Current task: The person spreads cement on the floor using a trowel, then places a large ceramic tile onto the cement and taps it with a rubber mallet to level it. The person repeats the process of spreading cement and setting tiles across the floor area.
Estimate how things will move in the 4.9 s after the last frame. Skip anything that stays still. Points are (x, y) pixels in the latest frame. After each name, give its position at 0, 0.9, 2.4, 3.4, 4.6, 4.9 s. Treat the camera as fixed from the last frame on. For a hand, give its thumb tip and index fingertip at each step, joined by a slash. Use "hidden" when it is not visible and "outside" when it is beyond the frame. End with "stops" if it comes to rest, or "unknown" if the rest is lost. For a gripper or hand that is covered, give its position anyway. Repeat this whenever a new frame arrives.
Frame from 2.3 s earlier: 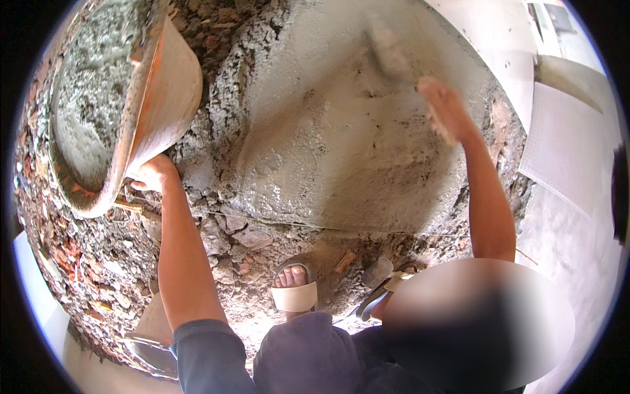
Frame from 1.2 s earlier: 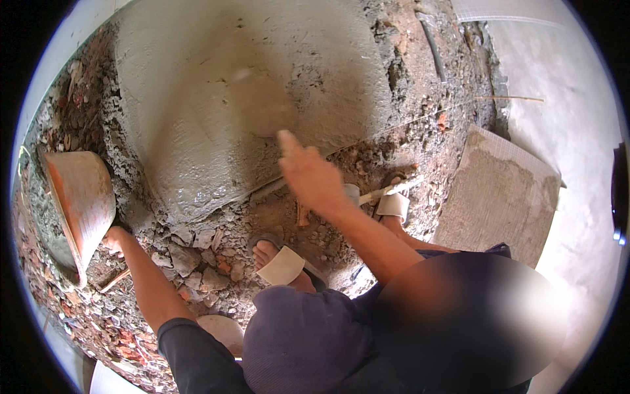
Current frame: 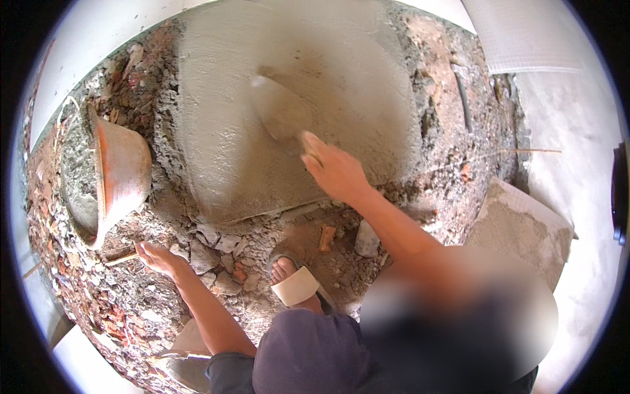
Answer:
steel trowel with wooden handle: (291, 122) (371, 40) (304, 96) (216, 340) (296, 154) (248, 204)
bucket of dark cement slurry: (189, 357) (189, 357) (189, 357) (201, 352) (215, 355) (210, 355)
left hand: (142, 244)/(137, 243) (143, 256)/(140, 258) (189, 391)/(181, 388) (176, 386)/(195, 384) outside/(201, 386) (193, 393)/(196, 383)
right hand: (311, 159)/(314, 136) (365, 46)/(364, 50) (360, 120)/(356, 93) (236, 328)/(225, 326) (343, 177)/(327, 156) (280, 239)/(273, 212)

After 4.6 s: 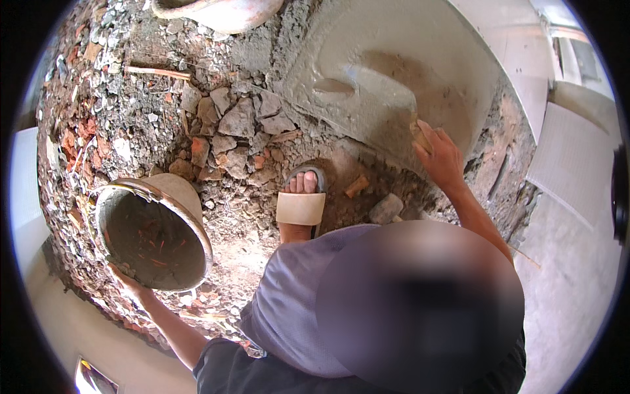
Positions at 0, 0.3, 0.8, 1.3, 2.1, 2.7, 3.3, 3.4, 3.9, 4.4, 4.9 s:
steel trowel with wooden handle: (399, 103) (335, 105) (413, 156) (428, 179) (439, 188) (458, 152) (455, 102) (438, 106) (259, 134) (186, 227) (289, 129)
bucket of dark cement slurry: (155, 231) (148, 229) (138, 230) (151, 221) (151, 221) (151, 221) (151, 221) (151, 221) (153, 220) (161, 208) (152, 230)
left hand: (108, 265)/(116, 257) (103, 259)/(112, 251) (98, 256)/(101, 254) (173, 221)/(155, 207) (197, 192)/(186, 185) (201, 187)/(194, 184) (188, 183)/(188, 185) (174, 185)/(177, 187) (95, 249)/(111, 249) (106, 232)/(124, 251) (105, 256)/(98, 260)
right hand: (417, 146)/(420, 123) (338, 152)/(347, 128) (400, 190)/(412, 177) (420, 202)/(424, 199) (430, 202)/(430, 199) (451, 161)/(451, 161) (449, 116)/(450, 114) (442, 129)/(440, 127) (335, 161)/(327, 130) (226, 222)/(226, 219) (361, 154)/(348, 130)

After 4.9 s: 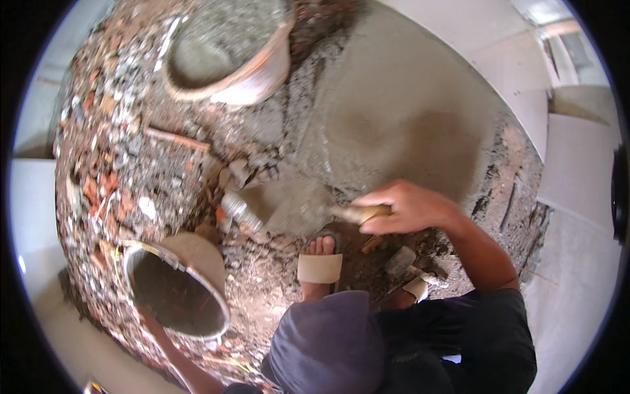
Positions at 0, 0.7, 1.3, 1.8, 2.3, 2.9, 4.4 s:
steel trowel with wooden handle: (305, 209) (473, 85) (430, 56) (492, 111) (496, 116) (410, 53) (442, 84)
bucket of dark cement slurry: (179, 284) (175, 238) stops
left hand: (133, 303)/(125, 305) (317, 87)/(303, 66) (321, 93)/(299, 64) (321, 95)/(297, 64) unknown
right hand: (370, 229)/(358, 204) (473, 110)/(478, 104) (437, 70)/(442, 67) (494, 121)/(497, 120) (500, 120)/(494, 126) (412, 55)/(407, 62) (454, 120)/(461, 114)

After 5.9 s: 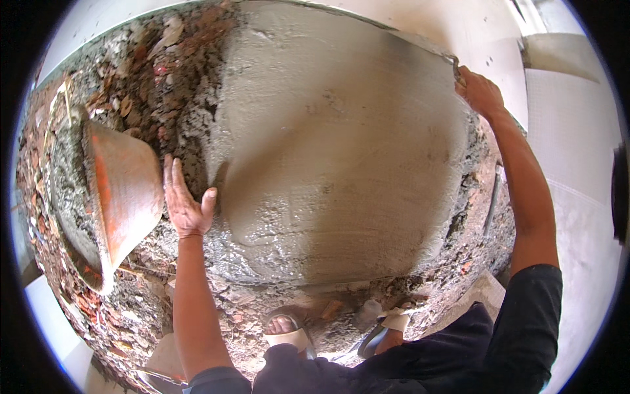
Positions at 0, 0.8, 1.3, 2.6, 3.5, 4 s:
steel trowel with wooden handle: (438, 54) (497, 115) (438, 123) (374, 31) (453, 61) (479, 76)
right hand: (461, 84)/(465, 76) (485, 156)/(485, 155) (446, 152)/(443, 156) (378, 60)/(390, 48) (474, 91)/(476, 78) (493, 106)/(497, 93)

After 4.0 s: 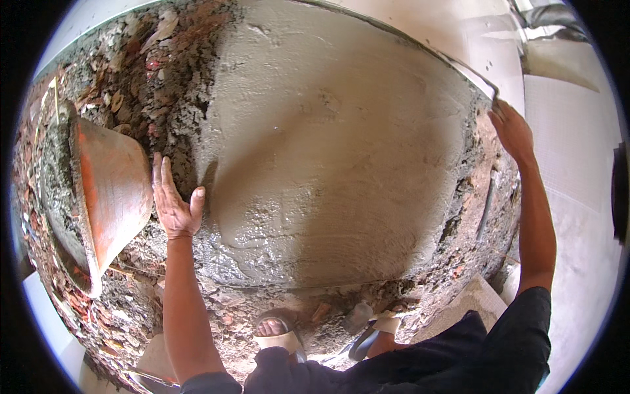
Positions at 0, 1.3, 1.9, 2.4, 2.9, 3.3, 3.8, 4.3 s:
steel trowel with wooden handle: (479, 81) (500, 115) (455, 193) (59, 279) (94, 286) stops
rubber mallet: (366, 316) (366, 316) (366, 316) (366, 316) (366, 316) (379, 309) (445, 305) hidden
left hand: (204, 188)/(162, 157) (198, 185)/(158, 155) (215, 185)/(182, 161) (253, 276)/(240, 254) (169, 261)/(170, 230) (172, 227)/(168, 201) (189, 115)/(173, 98) (177, 102)/(157, 100)
right hand: (492, 111)/(496, 99) (503, 137)/(509, 130) (481, 255)/(486, 233) (69, 319)/(60, 302) (399, 299)/(402, 288) (405, 323)/(408, 317) (444, 322)/(450, 320) (518, 304)/(514, 306)

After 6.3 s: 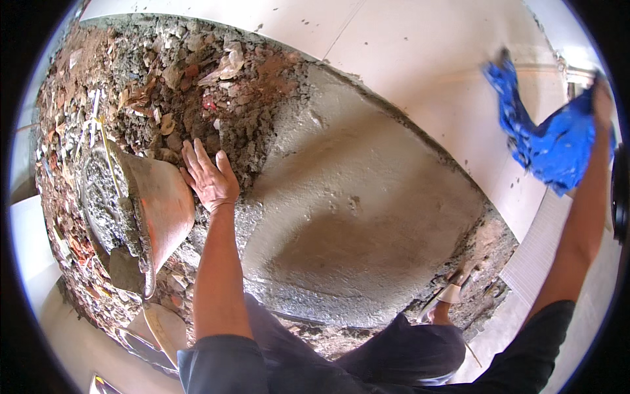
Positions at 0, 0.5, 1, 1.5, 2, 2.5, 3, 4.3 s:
blue cloth: hidden (447, 95) (435, 97) (450, 114) (478, 137) (503, 172) (514, 150) (486, 245)
left hand: (221, 152)/(194, 139) (226, 149)/(198, 136) (229, 148)/(197, 136) (225, 146)/(192, 135) (214, 145)/(184, 134) (197, 141)/(170, 130) (203, 142)/(177, 133) (196, 281)/(210, 282)

